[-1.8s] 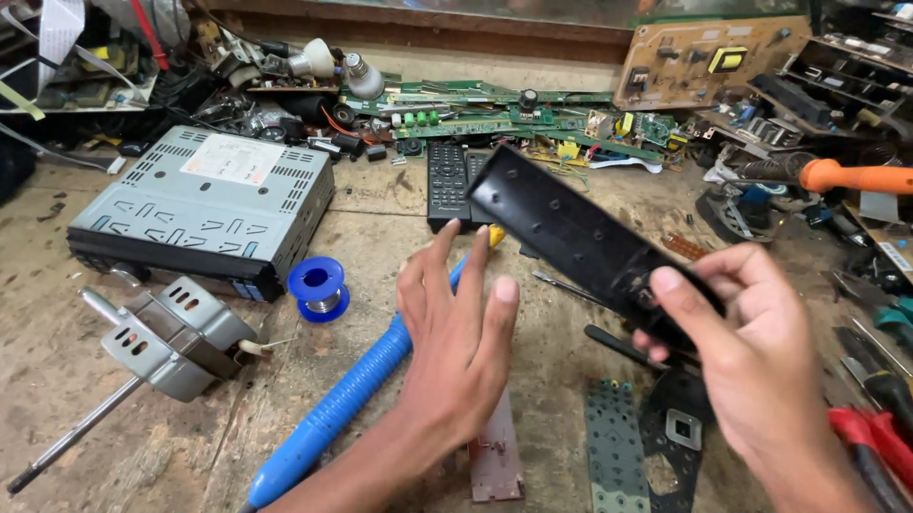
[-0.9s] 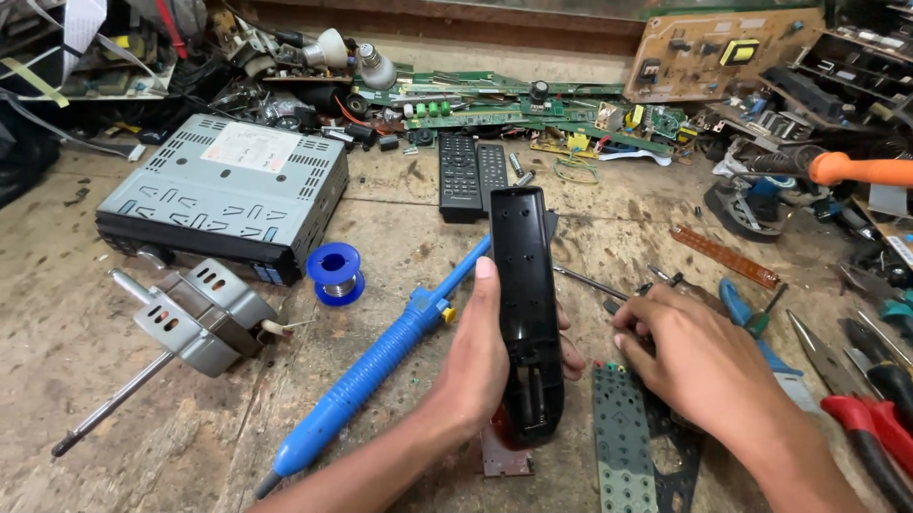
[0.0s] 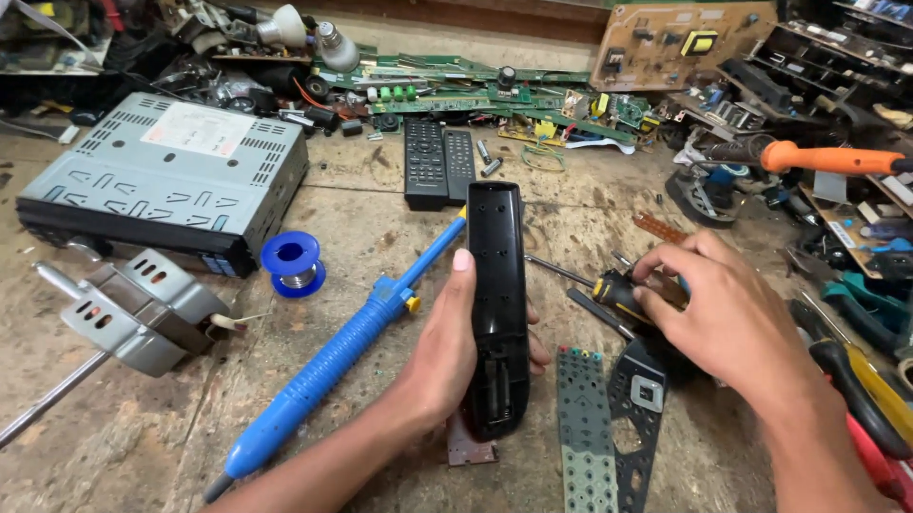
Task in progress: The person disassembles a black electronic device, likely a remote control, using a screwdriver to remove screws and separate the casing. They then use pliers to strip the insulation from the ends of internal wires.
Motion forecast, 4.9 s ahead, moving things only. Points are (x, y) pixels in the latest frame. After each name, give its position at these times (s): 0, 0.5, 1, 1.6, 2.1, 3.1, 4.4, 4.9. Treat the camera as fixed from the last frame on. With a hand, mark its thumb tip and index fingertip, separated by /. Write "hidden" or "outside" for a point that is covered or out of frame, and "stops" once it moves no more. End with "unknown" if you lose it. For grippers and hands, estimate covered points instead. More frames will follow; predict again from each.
black remote control casing: (496, 309) (500, 315) (487, 307) (484, 302) (484, 304) (499, 319) (461, 290) (469, 295)
small black-handled brush: (599, 311) (636, 258) (577, 333) (586, 326) (590, 356) (587, 281) (559, 333) (554, 375)
left hand: (458, 257)/(530, 313) (459, 261)/(536, 321) (451, 251)/(522, 301) (447, 247)/(521, 302) (450, 249)/(512, 292) (470, 259)/(535, 315) (457, 257)/(451, 254) (469, 260)/(460, 257)
right hand: (632, 306)/(637, 290) (633, 267)/(639, 262) (576, 356)/(591, 367) (581, 358)/(590, 365) (586, 371)/(617, 383) (586, 301)/(600, 295) (577, 343)/(562, 342) (563, 370)/(557, 386)

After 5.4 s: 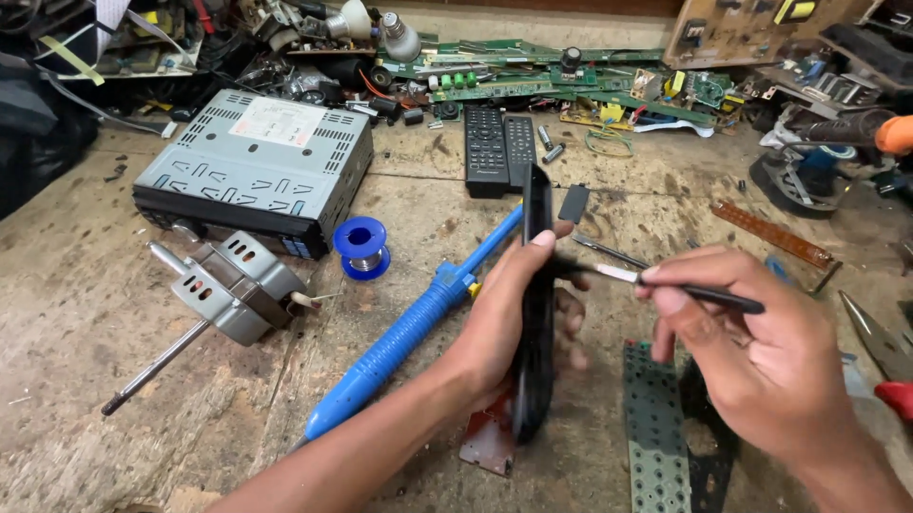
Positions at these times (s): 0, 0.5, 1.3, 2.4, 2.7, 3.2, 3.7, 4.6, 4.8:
black remote control casing: (536, 302) (539, 286) (659, 230) (643, 283) (637, 272) stops
small black-handled brush: (656, 284) (723, 236) (612, 295) stops
thin yellow and green wires: (609, 143) (609, 143) (609, 143) (609, 143) (609, 143) (605, 145) (622, 231) (620, 262) (617, 274)
left hand: (553, 238)/(578, 231) (515, 229)/(569, 211) (489, 222)/(494, 197) (599, 272)/(581, 243) (620, 313)/(605, 268) (604, 313)/(595, 260) (606, 289)/(578, 224) (622, 312)/(605, 300) (632, 317)/(618, 308)
right hand: (671, 302)/(657, 282) (731, 259)/(711, 255) (714, 254)/(724, 289) (651, 229)/(647, 202) (622, 158)/(607, 146) (615, 161)/(614, 160) (652, 223)/(650, 213) (648, 295)/(632, 276) (641, 297)/(630, 276)

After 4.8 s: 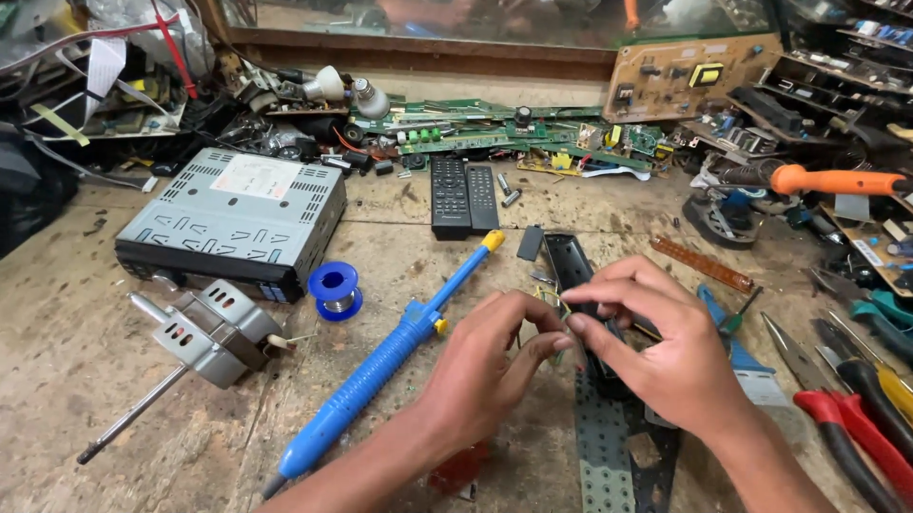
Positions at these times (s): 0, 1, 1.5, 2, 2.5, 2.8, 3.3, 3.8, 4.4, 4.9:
thin yellow and green wires: (553, 305) (555, 336) (556, 332) (539, 317) (561, 331) (557, 328) (542, 323) (538, 323) (540, 307) (517, 271)
yellow and black cutting pliers: (867, 382) (867, 382) (875, 381) (879, 380) (834, 308) (627, 298) (597, 327) (592, 329) (625, 308) (592, 348)
left hand: (568, 341)/(556, 334) (536, 322)/(538, 318) (533, 316)/(535, 311) (505, 294)/(515, 298) (523, 301)/(541, 315) (519, 301)/(526, 324) (513, 292)/(523, 302) (513, 290)/(524, 303) (517, 292)/(528, 293) (507, 280)/(500, 278)
right hand: (574, 324)/(565, 306) (654, 282)/(648, 283) (826, 334)/(814, 334) (849, 369)/(881, 411) (809, 339)/(861, 314) (617, 322)/(654, 329) (594, 361)/(624, 355) (596, 363)/(626, 355) (637, 332)/(646, 342) (627, 341)/(600, 383)

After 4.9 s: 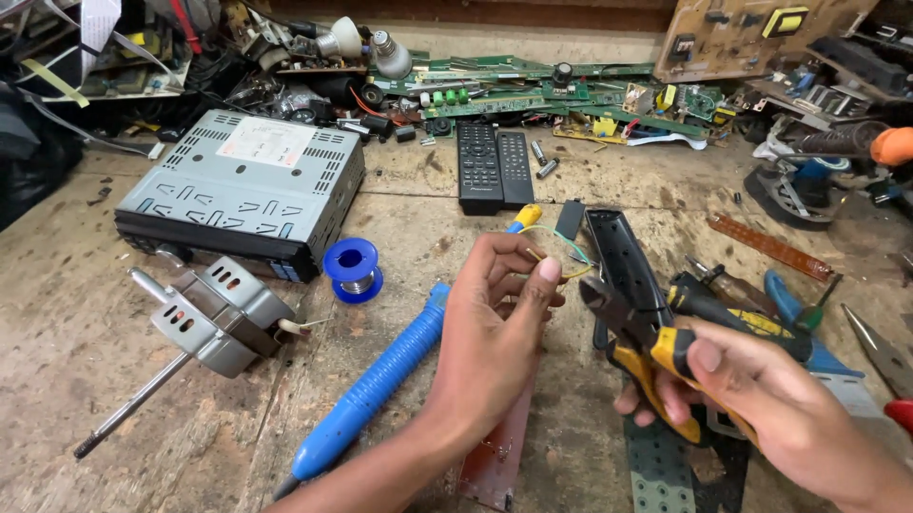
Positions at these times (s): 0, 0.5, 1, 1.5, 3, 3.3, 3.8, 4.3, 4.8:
thin yellow and green wires: (562, 254) (561, 247) (566, 251) (574, 255) (590, 302) (590, 309) (588, 310) (583, 306) (590, 309)
yellow and black cutting pliers: (653, 349) (650, 340) (657, 333) (675, 341) (679, 359) (693, 359) (686, 349) (676, 346) (690, 351)
left hand: (553, 265)/(543, 262) (552, 259)/(543, 254) (561, 268)/(552, 259) (576, 279)/(563, 205) (604, 313)/(605, 291) (604, 303)/(608, 300) (597, 298)/(600, 314) (584, 294)/(593, 296) (595, 303)/(605, 310)
right hand: (693, 339)/(653, 385) (674, 334)/(641, 367) (676, 330)/(659, 360) (677, 367)/(682, 375) (665, 369)/(664, 345) (672, 368)/(669, 338) (672, 357)/(676, 327) (661, 359)/(665, 322) (685, 365)/(685, 327)

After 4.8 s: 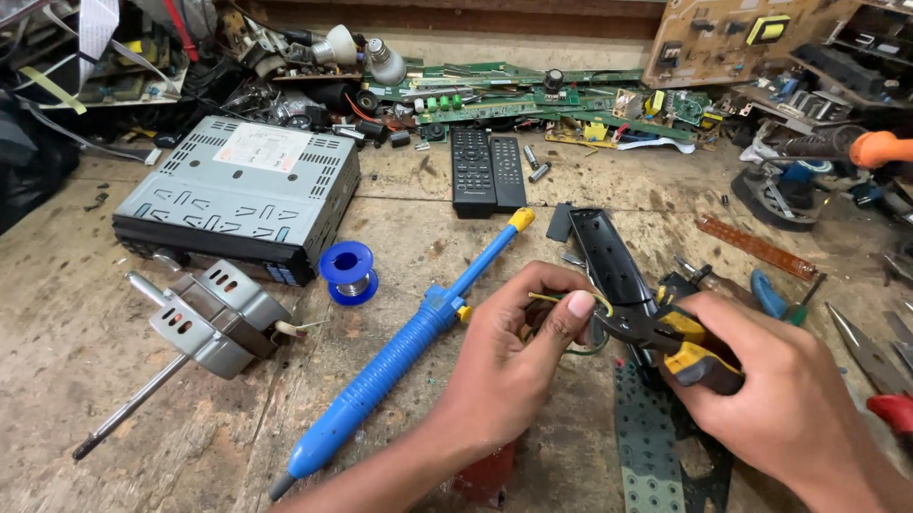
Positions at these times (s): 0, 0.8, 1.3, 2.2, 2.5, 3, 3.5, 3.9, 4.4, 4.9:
thin yellow and green wires: (582, 306) (588, 306) (638, 353) (533, 258) (634, 322) (635, 352) (611, 322) (583, 280) (573, 273) (580, 273)
yellow and black cutting pliers: (679, 348) (644, 363) (669, 391) (669, 391) (669, 391) (669, 391) (659, 378) (702, 314) (750, 281) (718, 308)
left hand: (586, 300)/(596, 308) (593, 308)/(594, 310) (621, 352)/(641, 335) (562, 273)/(537, 241) (623, 351)/(637, 305) (643, 375)/(608, 370) (613, 340)/(617, 326) (583, 305)/(584, 291) (572, 294)/(578, 285) (581, 292)/(590, 292)
right hand: (675, 363)/(675, 326) (626, 397)/(638, 323) (654, 352)/(658, 359) (760, 274)/(748, 254) (648, 343)/(627, 311) (646, 342)/(640, 355) (640, 408)/(651, 353) (710, 337)/(695, 285) (726, 309)/(747, 275) (689, 337)/(741, 298)

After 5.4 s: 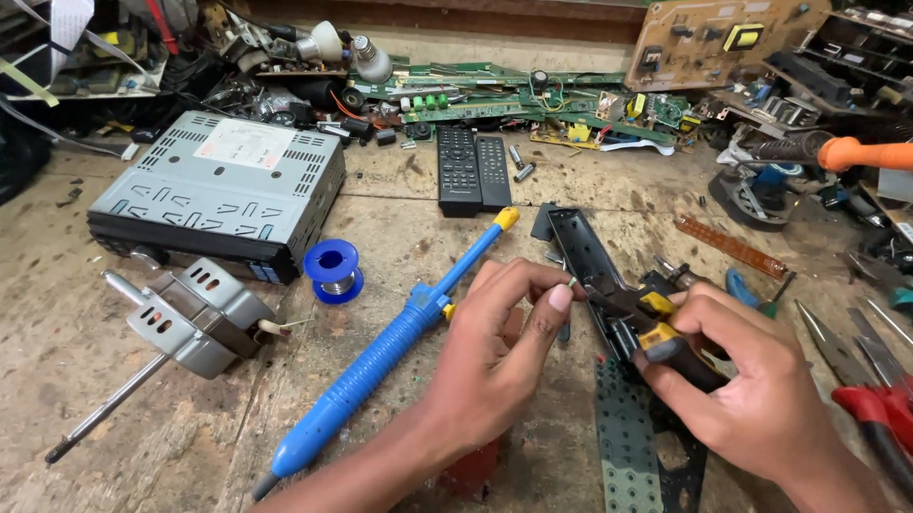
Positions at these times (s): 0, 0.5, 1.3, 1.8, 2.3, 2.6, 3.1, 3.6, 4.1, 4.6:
thin yellow and green wires: (572, 282) (576, 288) (581, 295) (582, 298) (583, 300) (581, 300) (582, 291) (574, 285) stops
left hand: (566, 296)/(578, 299) (567, 303)/(578, 309) (572, 305)/(580, 314) (572, 307)/(580, 317) (574, 310)/(581, 319) (573, 312)/(582, 318) (568, 300)/(574, 308) stops
right hand: (642, 358)/(681, 354) (637, 360)/(680, 364) (654, 365)/(684, 360) (653, 365)/(684, 361) (657, 373)/(691, 367) (651, 375)/(696, 369) (652, 367)/(694, 364) (638, 358)/(687, 366) (634, 360)/(681, 369) (635, 357)/(679, 368)

